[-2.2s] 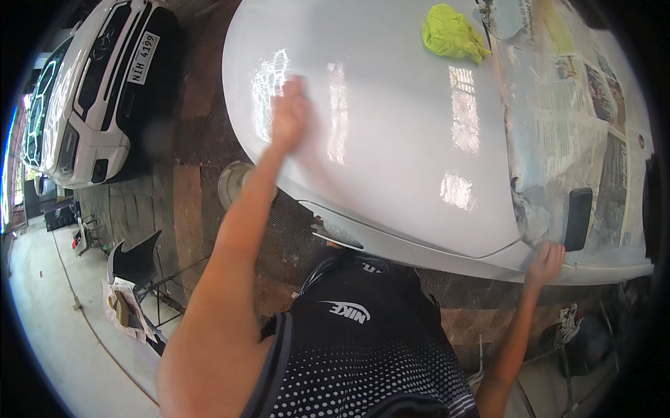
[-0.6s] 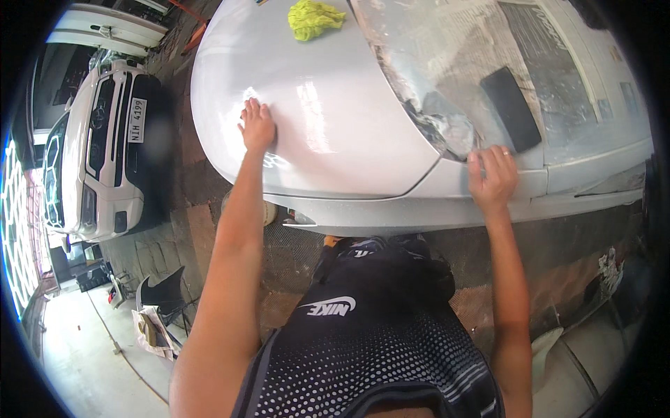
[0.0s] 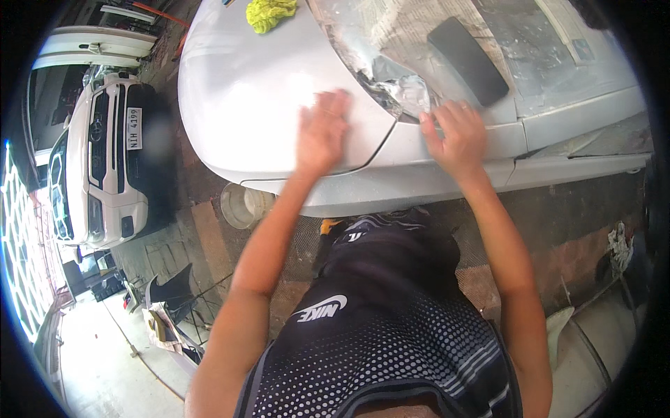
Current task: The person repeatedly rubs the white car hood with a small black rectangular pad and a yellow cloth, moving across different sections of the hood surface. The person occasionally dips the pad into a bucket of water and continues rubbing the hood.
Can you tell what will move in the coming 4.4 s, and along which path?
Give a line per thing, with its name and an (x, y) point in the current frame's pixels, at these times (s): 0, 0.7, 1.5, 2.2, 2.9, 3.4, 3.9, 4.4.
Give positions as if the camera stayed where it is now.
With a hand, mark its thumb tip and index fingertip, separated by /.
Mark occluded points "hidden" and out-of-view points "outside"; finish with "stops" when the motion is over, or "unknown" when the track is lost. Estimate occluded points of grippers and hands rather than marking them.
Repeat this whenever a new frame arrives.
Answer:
small black sanding pad: (327, 108) (373, 119) (343, 71) (319, 76) (298, 81) (325, 101) (355, 128) hidden
left hand: (340, 119)/(337, 94) (370, 133)/(376, 105) (340, 81)/(342, 58) (268, 77)/(260, 64) (300, 88)/(292, 72) (274, 104)/(266, 92) (350, 139)/(338, 114) (323, 138)/(309, 117)

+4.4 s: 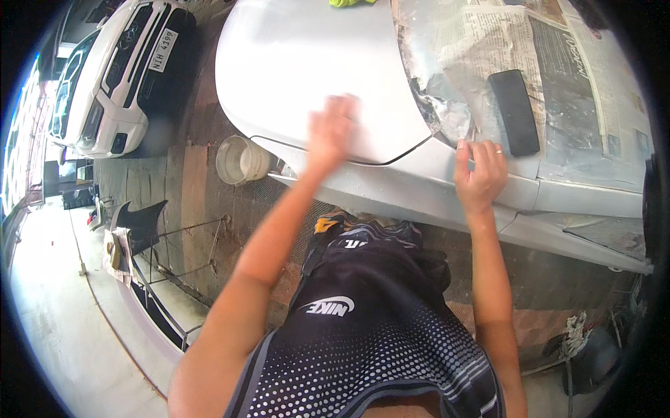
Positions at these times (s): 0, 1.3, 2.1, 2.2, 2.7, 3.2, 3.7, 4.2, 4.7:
small black sanding pad: hidden hidden (216, 183) (215, 191) (223, 194) (215, 163) (212, 161) (215, 196) (206, 181)
thick dark gray foam block: (514, 113) (514, 113) (516, 97) (467, 82) (333, 77) (409, 64) (323, 57) (262, 76) (362, 54)
left hand: (352, 124)/(346, 100) (264, 94)/(256, 83) (201, 184)/(207, 168) (198, 190)/(206, 177) (208, 184)/(221, 181) (200, 157)/(212, 155) (197, 155)/(212, 151) (201, 190)/(216, 192) (196, 178)/(204, 174)
right hand: (461, 143)/(467, 151) (481, 153)/(484, 159) (507, 108)/(519, 84) (466, 88)/(480, 69) (347, 86)/(350, 81) (414, 76)/(425, 74) (332, 69)/(341, 67) (267, 78)/(271, 74) (363, 57)/(383, 56)

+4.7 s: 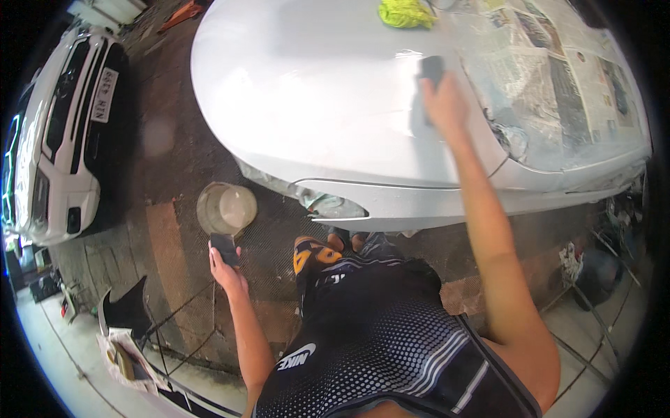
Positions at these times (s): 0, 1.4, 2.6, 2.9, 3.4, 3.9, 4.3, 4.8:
small black sanding pad: (223, 250) (182, 204) (254, 210) (210, 193) (309, 82) (299, 73) (265, 61) (312, 63)
thick dark gray foam block: (431, 82) (343, 29) (346, 40) (347, 42) (347, 42) (343, 32) (314, 19) (314, 19)
left hand: (211, 249)/(214, 240) (169, 203)/(173, 192) (240, 214)/(241, 215) (204, 190)/(212, 185) (321, 105)/(317, 72) (291, 73)/(303, 75) (263, 63)/(270, 60) (298, 76)/(312, 56)
right hand: (417, 81)/(433, 80) (355, 36)/(375, 27) (244, 210)/(245, 211) (225, 186)/(226, 183) (449, 181)/(455, 175) (345, 59)/(363, 48) (294, 51)/(312, 48) (140, 84)/(171, 45)

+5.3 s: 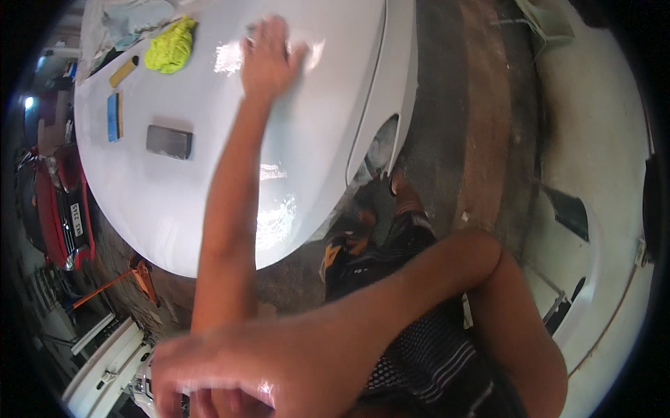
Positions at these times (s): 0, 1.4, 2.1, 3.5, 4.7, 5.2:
small black sanding pad: (264, 38) (291, 44) (287, 61) (239, 62) (302, 2) outside
left hand: (303, 59)/(290, 29) (337, 63)/(304, 39) (332, 75)/(296, 51) (296, 55)/(246, 50) (323, 15)/outside (342, 2)/outside
right hand: outside/(177, 404) outside outside outside outside outside

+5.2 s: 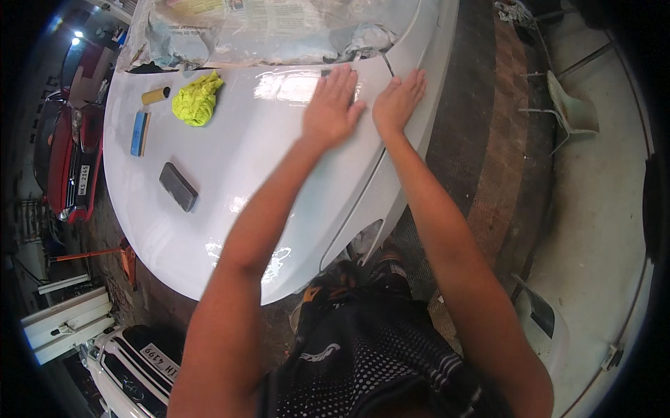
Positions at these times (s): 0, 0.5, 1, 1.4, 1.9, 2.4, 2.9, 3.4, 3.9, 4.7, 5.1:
small black sanding pad: (332, 79) (274, 140) (227, 202) (201, 243) (227, 207) (236, 210) (205, 176) (179, 144) (173, 98) (150, 106) (176, 104)
thick dark gray foam block: (178, 186) (178, 186) (178, 186) (178, 186) (178, 186) (178, 186) (142, 195) stops
yellow cloth: (196, 100) (196, 100) (196, 100) (196, 100) (196, 100) (181, 122) (131, 166) stops
left hand: (351, 92)/(333, 64) (312, 109)/(295, 86) (314, 102)/(287, 79) (229, 216)/(204, 212) (260, 197)/(232, 185) (266, 204)/(236, 195) (273, 221)/(255, 200) (203, 136)/(181, 127) (200, 89)/(181, 84) (168, 91)/(155, 91) (179, 104)/(166, 97)
right hand: (392, 75)/(413, 67) (395, 75)/(415, 65) (395, 74)/(414, 64) (397, 76)/(418, 67) (349, 83)/(365, 50) (192, 157)/(177, 113) (142, 187)/(130, 154) (268, 115)/(261, 90) (347, 115)/(332, 96) (352, 116)/(337, 101) (359, 115)/(341, 101)

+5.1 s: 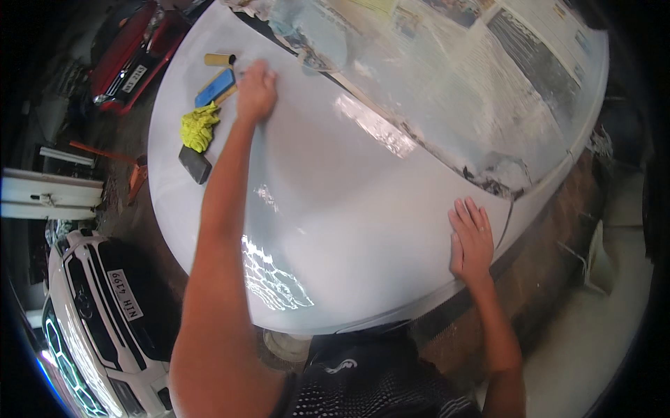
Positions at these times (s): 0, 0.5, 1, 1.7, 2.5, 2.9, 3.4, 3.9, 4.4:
small black sanding pad: (287, 83) (335, 117) (387, 160) (313, 144) (259, 223) (238, 256) (308, 190) (444, 196) hidden
left hand: (290, 85)/(280, 66) (359, 117)/(344, 91) (365, 143)/(351, 114) (330, 156)/(307, 133) (286, 197)/(261, 190) (263, 237)/(239, 228) (363, 196)/(339, 166) (472, 233)/(456, 187) (426, 263)/(399, 227)
right hand: (459, 235)/(454, 213) (457, 229)/(453, 208) (461, 226)/(457, 206) (459, 222)/(455, 202) (459, 221)/(455, 202) (467, 219)/(466, 201) (567, 270)/(571, 251) (546, 183)/(559, 169) (514, 170)/(513, 158)

